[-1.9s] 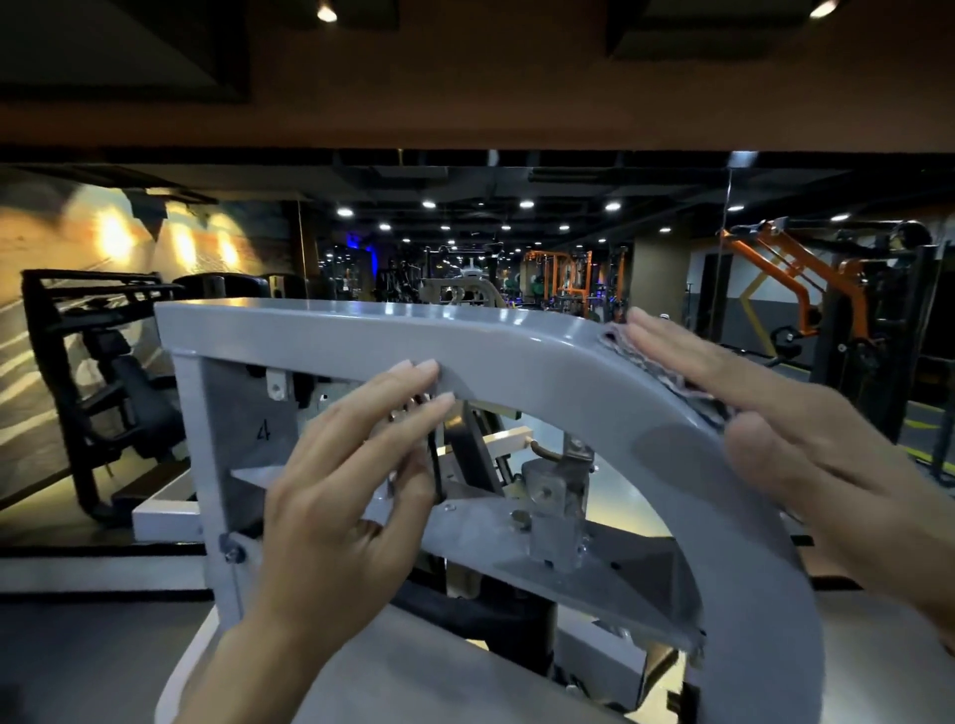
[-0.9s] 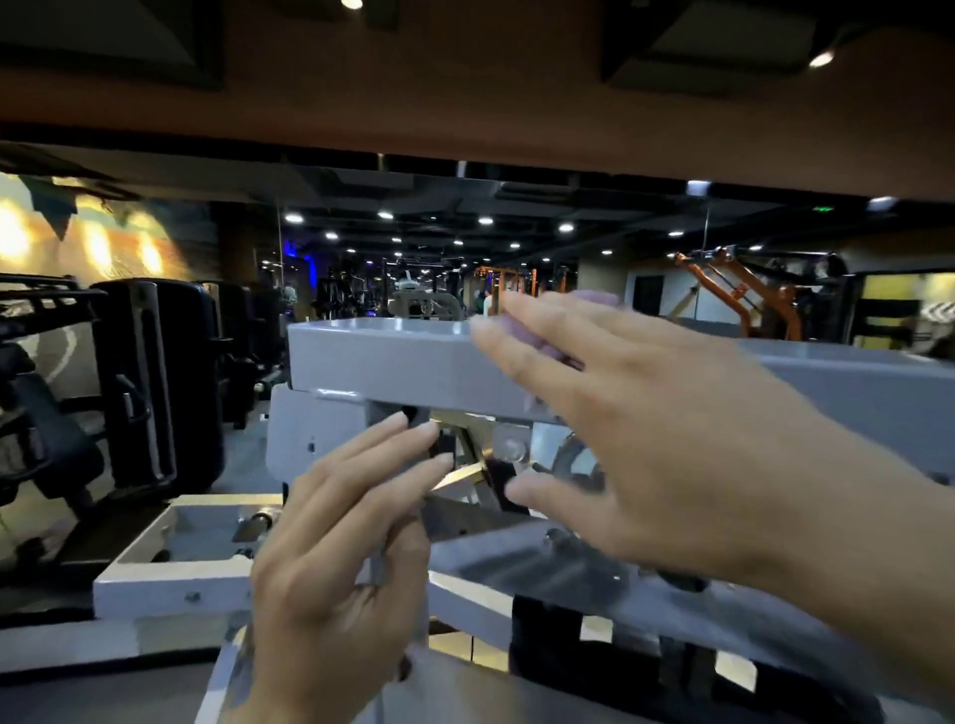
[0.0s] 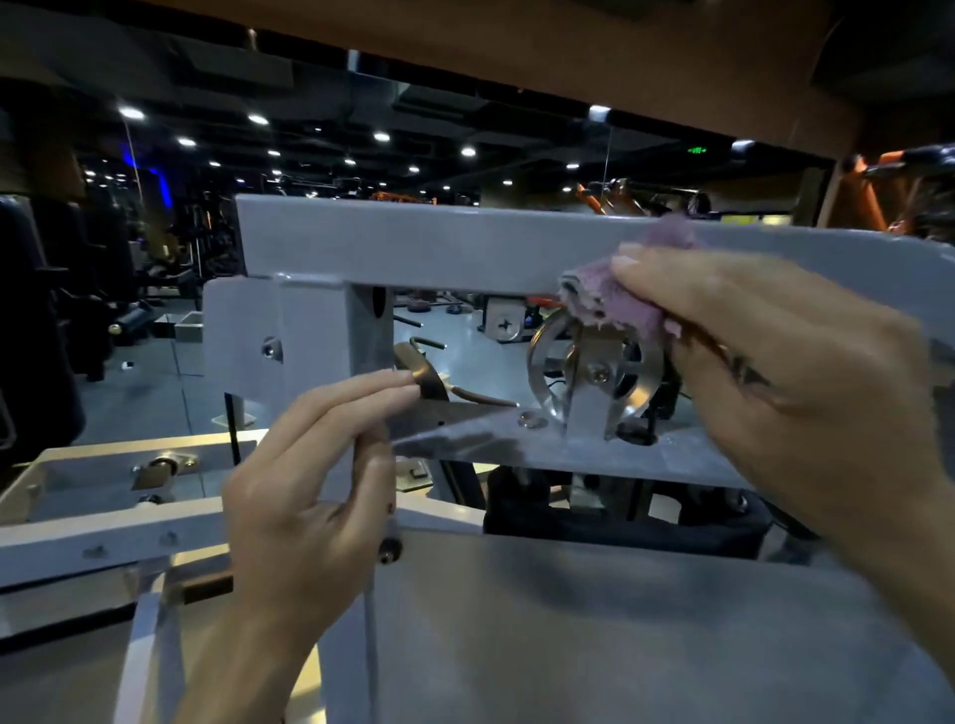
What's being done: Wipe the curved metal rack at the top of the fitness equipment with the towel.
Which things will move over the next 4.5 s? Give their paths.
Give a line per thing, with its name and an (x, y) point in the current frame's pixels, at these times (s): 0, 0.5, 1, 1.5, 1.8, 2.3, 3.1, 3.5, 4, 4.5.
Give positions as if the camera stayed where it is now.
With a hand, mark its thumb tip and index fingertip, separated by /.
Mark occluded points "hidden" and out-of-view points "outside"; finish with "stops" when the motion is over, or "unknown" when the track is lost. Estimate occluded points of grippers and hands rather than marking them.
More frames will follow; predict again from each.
small purple towel: (627, 287) (449, 598) (499, 566) (426, 403) (414, 389) (406, 403) (390, 431) (418, 403) (437, 536) (407, 547)
left hand: (372, 424)/(403, 389) (451, 569)/(455, 546) (494, 569)/(481, 548) (345, 495)/(363, 497) (329, 492)/(339, 501) (328, 500)/(339, 509) (335, 495)/(340, 503) (337, 496)/(345, 509) (337, 506)/(350, 508) (405, 537)/(416, 518)
right hand: (667, 314)/(636, 261) (469, 518)/(434, 513) (497, 583)/(473, 550) (474, 436)/(474, 414) (456, 387)/(432, 368) (425, 381)/(423, 376) (404, 414)/(390, 433) (455, 382)/(443, 391) (451, 514)/(420, 505) (412, 548)/(405, 537)

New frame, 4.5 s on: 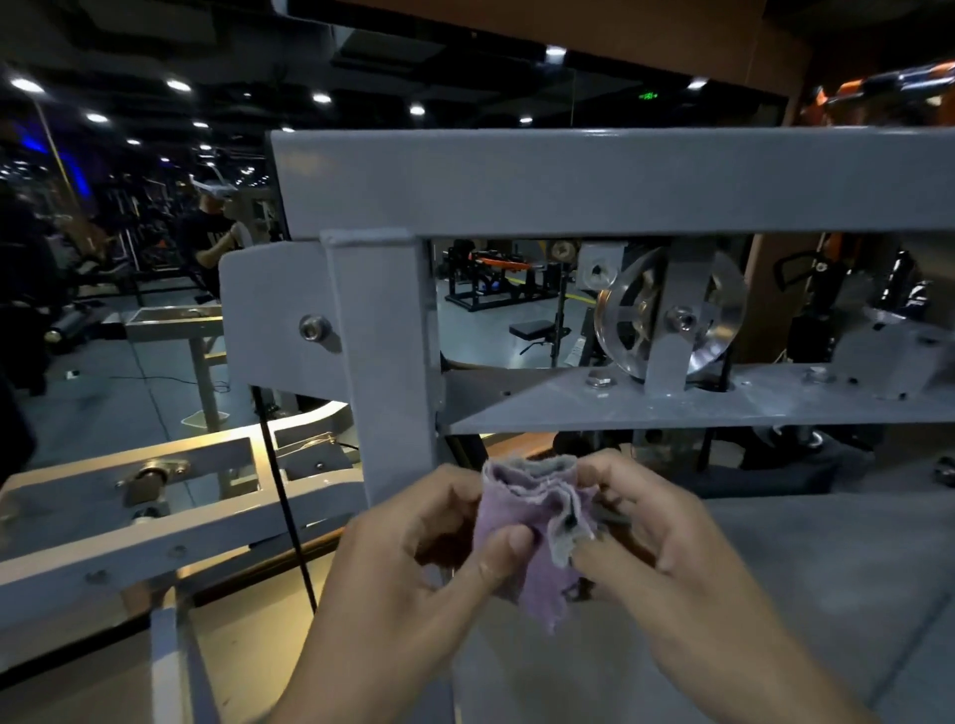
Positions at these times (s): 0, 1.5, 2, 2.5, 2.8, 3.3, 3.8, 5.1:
small purple towel: (534, 530) (621, 385) (680, 387) (736, 386) (910, 395) (841, 383) (893, 393) outside
left hand: (535, 519)/(535, 497) (606, 379)/(629, 383) (671, 389)/(657, 384) (741, 382)/(723, 388) (890, 383)/(879, 380) (846, 392)/(831, 379) (874, 402)/(886, 396) outside
right hand: (533, 529)/(533, 519) (787, 619)/(816, 639) (796, 607)/(827, 627) (800, 589)/(833, 602) (812, 600)/(841, 613) (877, 607)/(902, 627) (937, 593)/outside outside

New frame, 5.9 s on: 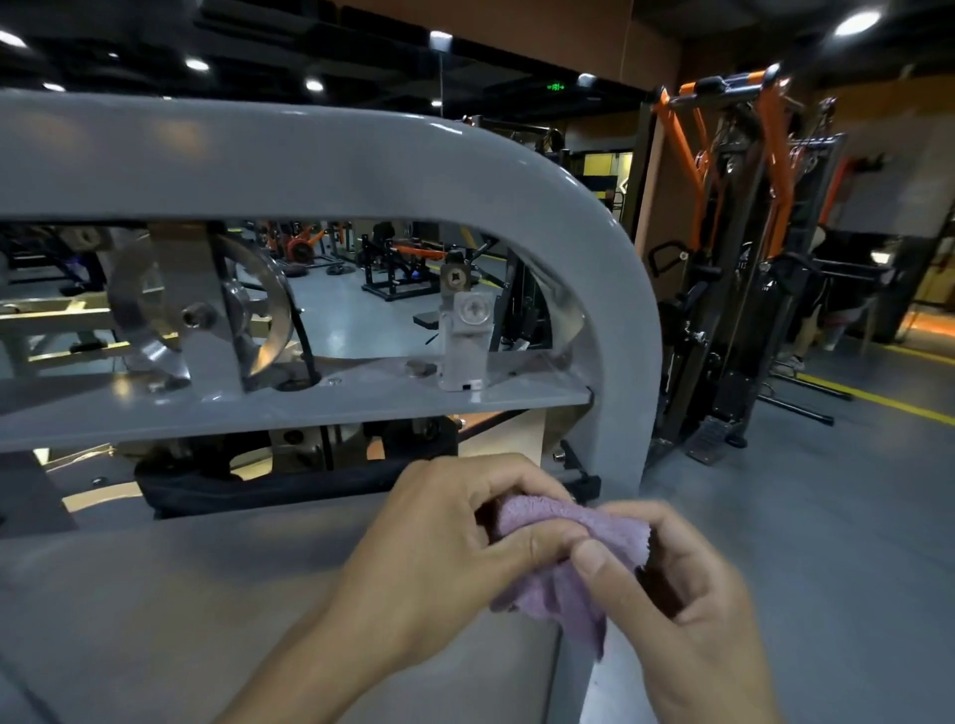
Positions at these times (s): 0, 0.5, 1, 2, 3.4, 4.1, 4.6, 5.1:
small purple towel: (575, 560) (592, 361) (505, 374) hidden hidden (557, 344) (554, 316) (372, 363)
left hand: (589, 532)/(576, 512) (470, 451)/(465, 430) (418, 454)/(435, 460) (409, 473)/(428, 483) (421, 502)/(420, 522) (406, 511)/(401, 535) (407, 515)/(411, 537) (288, 488)/(288, 512)
right hand: (575, 604)/(575, 538) (609, 384)/(619, 343) (504, 406)/(531, 390) (476, 433)/(507, 372) (590, 378)/(574, 332) (577, 388)/(574, 317) (572, 374)/(569, 303) (369, 353)/(379, 304)

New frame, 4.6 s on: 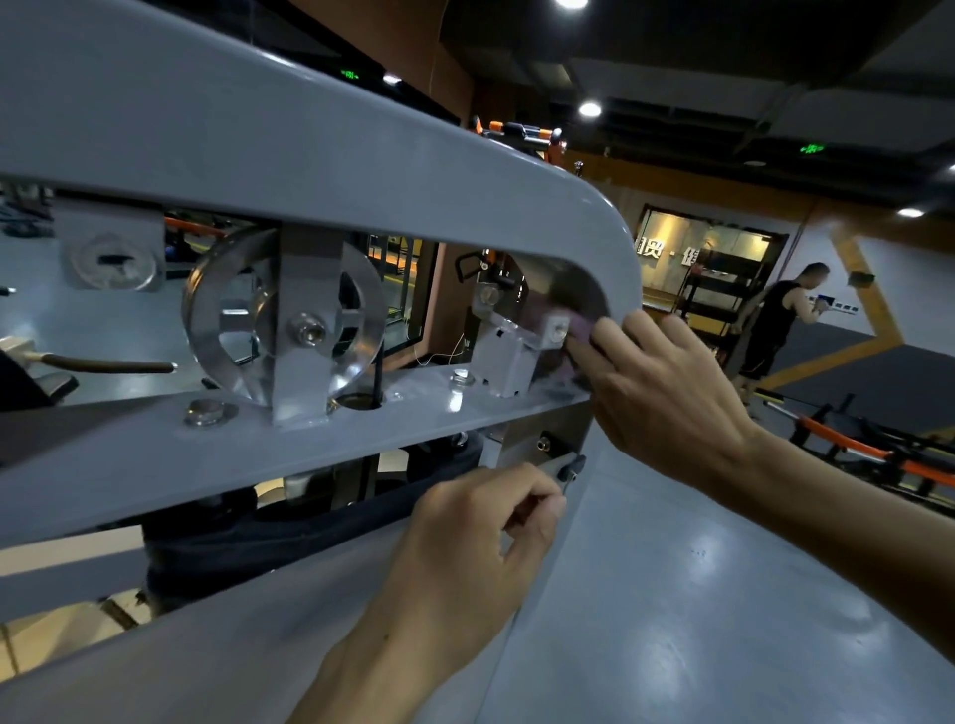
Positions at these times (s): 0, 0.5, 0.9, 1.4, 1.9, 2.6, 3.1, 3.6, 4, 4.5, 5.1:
small purple towel: (577, 334) (551, 380) (444, 373) (437, 371) (430, 370) (425, 381) (415, 376) (419, 370) (442, 345) (391, 375) (396, 368)
left hand: (560, 503)/(563, 520) (472, 501)/(471, 524) (456, 503)/(460, 522) (457, 504)/(458, 520) (456, 503)/(455, 521) (454, 508)/(457, 510) (452, 504)/(454, 508) (420, 532)/(416, 547) (334, 535)/(333, 551) (349, 520)/(347, 537) (351, 500)/(352, 512)
right hand: (597, 379)/(588, 325) (558, 372)/(548, 330) (466, 361)/(453, 355) (436, 316)/(426, 299) (452, 368)/(418, 375) (434, 388)/(400, 313) (428, 379)/(391, 326) (398, 380)/(402, 379) (438, 329)/(456, 347) (399, 368)/(401, 356) (378, 365)/(400, 357)

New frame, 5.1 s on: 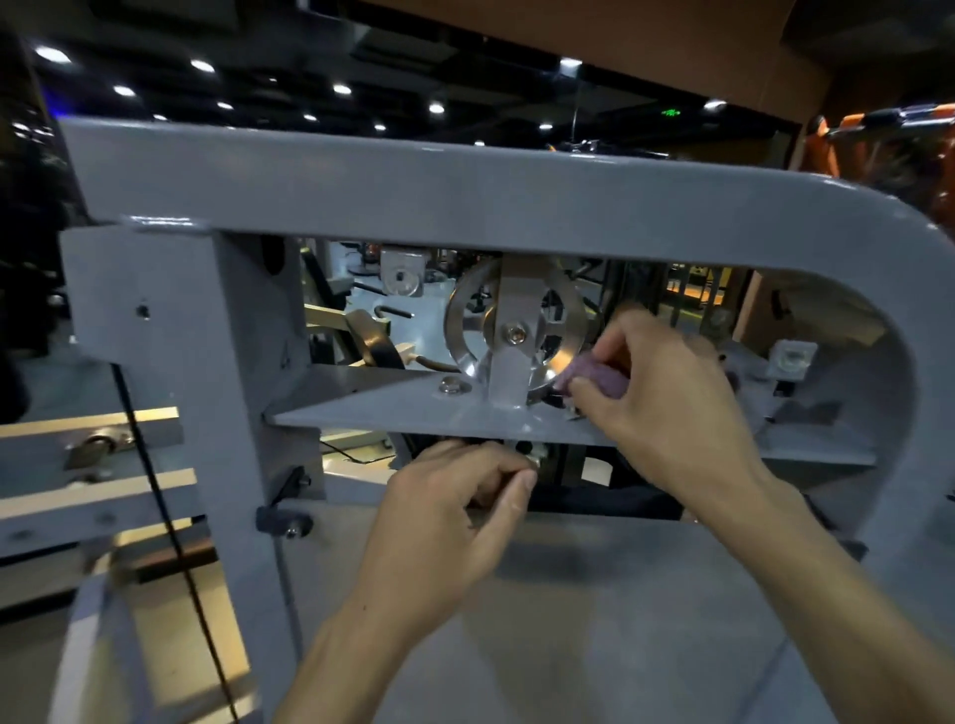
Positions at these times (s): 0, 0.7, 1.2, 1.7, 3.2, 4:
small purple towel: (592, 378) (414, 437) (354, 420) (292, 401) (279, 430) (394, 516)
left hand: (526, 475)/(527, 486) (392, 462)/(409, 469) (306, 465)/(321, 482) (218, 462)/(232, 479) (214, 540)/(220, 562) (222, 570)/(223, 588)
right hand: (578, 373)/(596, 368) (442, 467)/(433, 448) (380, 432)/(367, 404) (200, 398)/(313, 360) (174, 531)/(294, 420) (393, 560)/(375, 495)

